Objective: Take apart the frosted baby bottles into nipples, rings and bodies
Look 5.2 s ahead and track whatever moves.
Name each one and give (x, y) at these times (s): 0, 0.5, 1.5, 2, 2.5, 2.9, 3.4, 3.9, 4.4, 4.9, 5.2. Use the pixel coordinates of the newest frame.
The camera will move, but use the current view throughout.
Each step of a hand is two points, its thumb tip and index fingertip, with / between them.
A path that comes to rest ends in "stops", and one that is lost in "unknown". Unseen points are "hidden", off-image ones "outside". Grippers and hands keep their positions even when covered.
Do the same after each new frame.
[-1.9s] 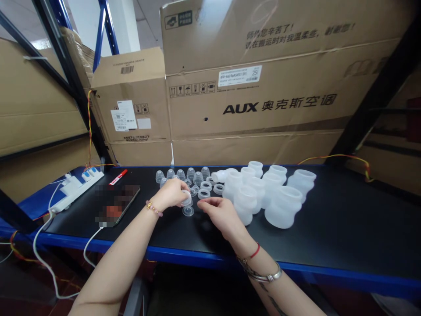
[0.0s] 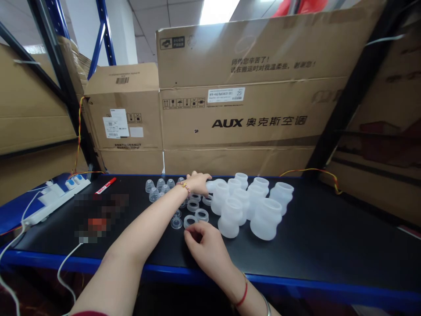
translucent screw ring: (190, 222) (190, 222) (190, 222) (190, 222) (190, 222) (190, 222) (190, 222) (191, 222) (187, 208) (191, 217) (191, 218)
frosted bottle body: (214, 186) (216, 177) stops
left hand: (208, 197)/(212, 179) (216, 176)/(212, 168) (186, 200)/(184, 194) (180, 202)/(185, 205) (182, 188)/(182, 185) (190, 183)/(194, 181) (172, 184)/(176, 181) (191, 232)/(193, 216) (190, 216)/(188, 206) (192, 218)/(193, 222) (194, 216)/(192, 225)
right hand: (189, 231)/(185, 239) (188, 234)/(185, 242) (187, 236)/(185, 245) (187, 236)/(184, 245) (188, 241)/(183, 243) (190, 242)/(186, 248) (189, 243)/(185, 245) (193, 234)/(191, 241) (192, 228)/(196, 217) (186, 223)/(186, 227) (192, 218)/(188, 226)

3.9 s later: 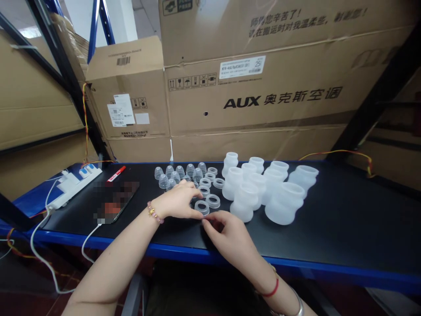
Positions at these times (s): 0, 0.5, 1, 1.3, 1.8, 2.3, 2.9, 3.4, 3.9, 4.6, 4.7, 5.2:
translucent screw ring: (202, 207) (198, 194) (203, 203) (203, 203) (207, 203) (205, 206) (204, 205) (204, 208) (201, 201) (191, 179) (191, 180) (191, 189)
clear silicone nipple: (188, 208) (188, 208) (188, 208) (188, 208) (187, 207) (192, 181) (200, 203) (202, 205) (200, 199) (191, 178) (191, 179) (191, 189)
left hand: (203, 217)/(204, 201) (201, 202)/(199, 192) (204, 204)/(205, 207) (207, 201)/(204, 210) (187, 211)/(190, 203) (195, 183)/(188, 179) (207, 213)/(208, 205) (210, 209)/(200, 206) (210, 199)/(200, 197) (198, 172)/(192, 178) (199, 174)/(191, 179) (202, 181)/(196, 184)
right hand: (205, 218)/(203, 226) (204, 213)/(207, 202) (197, 208)/(198, 212) (204, 203)/(200, 211) (209, 206)/(213, 219) (206, 204)/(206, 216) (207, 208)/(210, 220) (208, 205)/(211, 219) (204, 195)/(210, 214) (182, 184)/(184, 193) (182, 185)/(184, 193) (191, 182)/(196, 200)

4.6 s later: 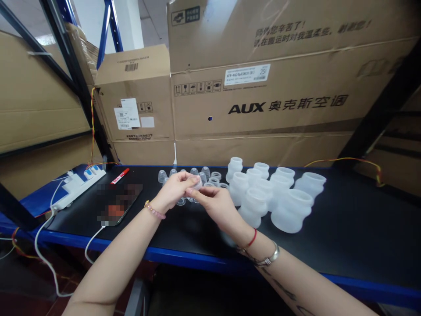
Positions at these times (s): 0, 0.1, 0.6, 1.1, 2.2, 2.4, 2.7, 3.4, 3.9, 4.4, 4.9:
translucent screw ring: (196, 183) (196, 184) (196, 193) (199, 188) (207, 192) (204, 194) (204, 196) (204, 192) stops
clear silicone nipple: (196, 183) (196, 184) (196, 193) (199, 188) (207, 191) (204, 193) (204, 196) (204, 192) stops
left hand: (203, 176)/(196, 182) (204, 178)/(196, 183) (207, 185)/(201, 188) (202, 183)/(203, 182) (203, 187)/(204, 187) (202, 189)/(205, 189) (200, 193)/(203, 194) (203, 190)/(205, 189) (201, 183)/(199, 186) (201, 190)/(205, 191) (206, 190)/(203, 192)
right hand: (188, 188)/(189, 197) (188, 189)/(189, 197) (196, 186)/(201, 205) (201, 185)/(200, 194) (205, 189)/(203, 195) (204, 191)/(202, 198) (204, 194)/(203, 203) (202, 191)/(203, 199) (204, 189)/(202, 196) unknown

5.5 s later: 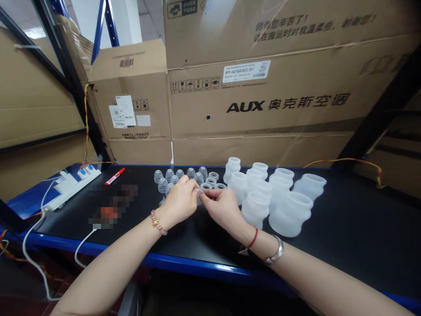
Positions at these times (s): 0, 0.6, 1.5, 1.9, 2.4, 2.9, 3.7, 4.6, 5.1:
translucent screw ring: (199, 196) (194, 190) (186, 182) (187, 184) (190, 186) (191, 183) (202, 185) (205, 189) (204, 190)
clear silicone nipple: (199, 195) (194, 189) (186, 182) (187, 183) (190, 185) (191, 182) (202, 179) (205, 183) (204, 184)
frosted bottle body: (255, 208) (255, 208) (240, 209) (217, 210) (221, 210) (219, 204) (209, 214) stops
left hand: (195, 189)/(200, 193) (194, 190)/(202, 190) (189, 183)/(191, 178) (190, 184)/(192, 180) (192, 187)/(194, 182) (192, 185)/(194, 180) (204, 187)/(198, 181) (210, 186)/(214, 180) (213, 195)/(208, 184)
right hand: (200, 193)/(197, 202) (197, 189)/(195, 195) (245, 204)/(317, 189) (215, 216)/(238, 193) (221, 219)/(210, 201) (219, 213)/(215, 199) (196, 213)/(199, 203) (192, 211)/(198, 203) (192, 211)/(197, 204)

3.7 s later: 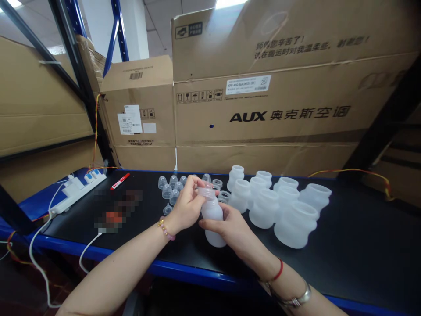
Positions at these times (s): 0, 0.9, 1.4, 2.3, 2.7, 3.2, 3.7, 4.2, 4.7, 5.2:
translucent screw ring: (207, 192) (209, 196) (209, 197) (209, 198) (209, 198) stops
clear silicone nipple: (207, 186) (209, 190) (209, 191) (209, 191) (208, 191) stops
left hand: (209, 194)/(203, 188) (215, 193)/(219, 188) (218, 202)/(212, 191) (216, 201)/(213, 191) (215, 200)/(220, 190) (213, 195)/(216, 179) (214, 194)/(210, 174) (211, 205)/(212, 180) (215, 201)/(212, 184) (216, 207)/(217, 186)

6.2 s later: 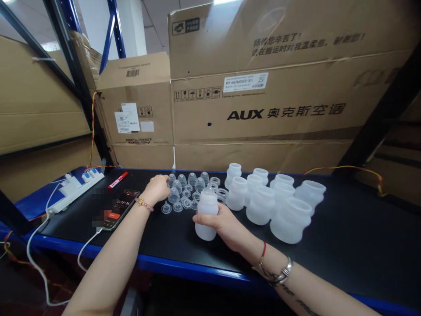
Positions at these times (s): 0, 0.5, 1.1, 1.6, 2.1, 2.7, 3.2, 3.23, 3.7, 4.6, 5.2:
translucent screw ring: (209, 197) (205, 197) (206, 198) (209, 198) (210, 198) (209, 198) (210, 198) (210, 197) (206, 192) (140, 168) (140, 169)
clear silicone nipple: (209, 190) (205, 190) (206, 189) (208, 189) (209, 190) (208, 190) (209, 190) (209, 189) (205, 183) (140, 163) (139, 163)
frosted bottle body: (207, 219) (206, 219) (208, 222) (210, 222) (211, 222) (212, 221) (211, 220) (211, 220) (208, 216) (142, 178) (142, 179)
clear dome cap: (167, 188) (184, 168) (204, 184) (207, 187) (208, 189) (207, 189) (208, 189) (208, 188) (204, 180) (140, 162) (139, 162)
left hand: (165, 188)/(169, 180) (181, 168)/(180, 159) (208, 188)/(209, 175) (210, 191)/(210, 179) (212, 194)/(212, 182) (213, 196)/(210, 181) (214, 199)/(210, 180) (214, 198)/(210, 180) (214, 199)/(202, 174) (148, 171)/(137, 160) (173, 180)/(178, 170)
right hand: (193, 218)/(202, 212) (192, 219)/(200, 213) (196, 220)/(203, 212) (200, 220)/(203, 211) (201, 219)/(202, 212) (201, 218)/(202, 211) (201, 218)/(202, 210) (201, 217)/(202, 210) (190, 217)/(194, 204) (224, 225)/(230, 233) (214, 219)/(215, 214)

